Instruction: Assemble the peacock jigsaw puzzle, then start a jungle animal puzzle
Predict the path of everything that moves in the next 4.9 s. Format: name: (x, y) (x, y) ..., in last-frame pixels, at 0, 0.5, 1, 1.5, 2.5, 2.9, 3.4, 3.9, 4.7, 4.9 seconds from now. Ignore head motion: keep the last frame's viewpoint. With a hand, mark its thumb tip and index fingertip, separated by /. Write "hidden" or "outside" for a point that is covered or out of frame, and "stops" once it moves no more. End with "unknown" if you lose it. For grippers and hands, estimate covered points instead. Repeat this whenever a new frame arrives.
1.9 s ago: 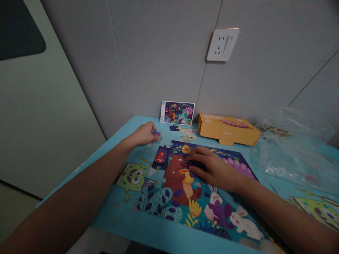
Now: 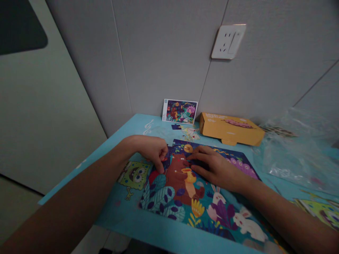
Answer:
dark blue corner puzzle piece: (176, 127) (176, 127) (176, 127) (176, 127) (177, 126) (170, 123) (174, 140) (171, 141) hidden hidden
left hand: (161, 174)/(158, 161) (165, 172)/(156, 162) (159, 177)/(151, 163) (156, 181)/(151, 167) (177, 130)/(173, 126) (171, 126)/(167, 122) (171, 139)/(175, 138) (169, 138)/(174, 138) (187, 159)/(187, 144) (185, 156)/(185, 143)
right hand: (193, 166)/(186, 161) (193, 166)/(186, 162) (193, 166)/(186, 162) (193, 166)/(186, 161) (193, 166)/(187, 162) (193, 167)/(188, 162) (195, 167)/(189, 162) (195, 166)/(189, 162) (194, 163)/(192, 149) (198, 156)/(198, 144)

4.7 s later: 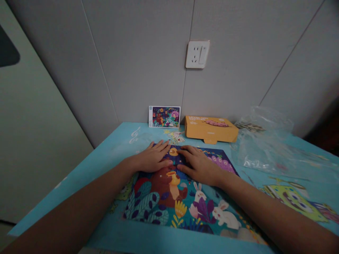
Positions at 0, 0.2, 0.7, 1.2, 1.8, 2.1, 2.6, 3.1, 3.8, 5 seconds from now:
left hand: (172, 162)/(173, 148) (170, 160)/(171, 147) (161, 151)/(160, 144) (158, 150)/(155, 145) (158, 149)/(155, 145) (159, 149)/(157, 145) (173, 151)/(170, 146) stops
right hand: (178, 165)/(177, 152) (182, 158)/(182, 147) (201, 154)/(201, 147) (208, 155)/(212, 149) (208, 154)/(212, 149) (208, 154)/(209, 149) (193, 146)/(196, 146) (190, 145)/(192, 146) stops

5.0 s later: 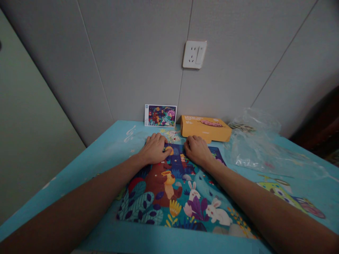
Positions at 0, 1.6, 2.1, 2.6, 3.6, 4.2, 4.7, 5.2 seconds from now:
assembled peacock jigsaw puzzle: (184, 179) (184, 179) (184, 179) (184, 179) (184, 179) (184, 179) (184, 179) (178, 173)
empty clear plastic bag: (256, 154) (256, 154) (256, 154) (256, 154) (266, 140) (260, 92) (205, 117) (191, 126)
clear bag of puzzle pieces: (246, 126) (246, 126) (246, 126) (246, 126) (243, 125) (253, 106) (200, 112) (207, 113)
left hand: (170, 149)/(165, 144) (171, 154)/(176, 151) (171, 153)/(175, 150) (169, 150)/(172, 149) (165, 139)/(168, 141) (164, 138)/(167, 141) (165, 140)/(167, 142) (136, 125)/(141, 124)

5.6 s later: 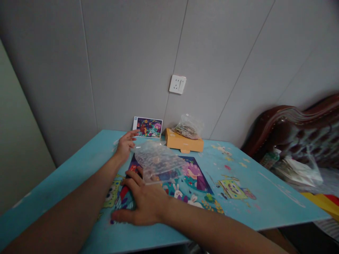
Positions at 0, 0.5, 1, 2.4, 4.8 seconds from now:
assembled peacock jigsaw puzzle: (167, 181) (181, 183) (214, 180) (231, 169) (229, 153)
empty clear plastic bag: (158, 161) (161, 157) (154, 152) (151, 158) (152, 160)
left hand: (134, 144)/(139, 134) (140, 143)/(141, 142) (134, 140)/(134, 138) (135, 141)/(136, 138) (139, 141)/(140, 139)
right hand: (109, 224)/(121, 182) (133, 222)/(136, 186) (187, 212)/(178, 186) (220, 178)/(222, 166) (211, 154)/(215, 150)

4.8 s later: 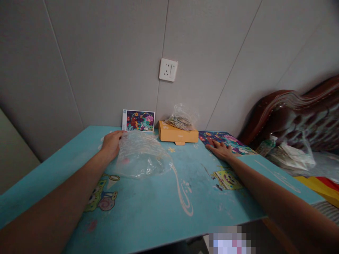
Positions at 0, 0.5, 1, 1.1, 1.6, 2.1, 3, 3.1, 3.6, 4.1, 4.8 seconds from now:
empty clear plastic bag: (141, 155) (142, 155) (143, 155) (144, 155) (147, 155) (147, 157) (158, 142) (158, 141) (183, 133) (221, 137) (223, 137)
left hand: (126, 136)/(128, 134) (126, 136)/(128, 133) (126, 136)/(128, 135) (126, 136)/(127, 135) (128, 137)/(129, 136) (128, 137)/(129, 137) (129, 134)/(128, 133) (129, 133)/(128, 131) (136, 138)/(139, 136) (134, 137)/(138, 135) (144, 143)/(144, 141)

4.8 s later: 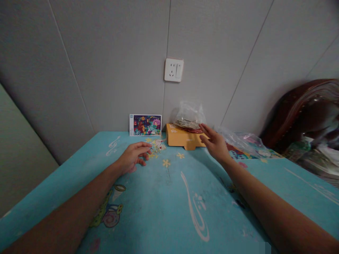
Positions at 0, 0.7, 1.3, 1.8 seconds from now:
clear bag of puzzle pieces: (188, 121) (169, 162) (167, 164) (167, 163)
left hand: (150, 150)/(151, 147) (150, 159)/(155, 143) unknown
right hand: (199, 136)/(201, 123) (185, 149)/(184, 151) (182, 149)/(184, 156) (183, 147)/(186, 154)

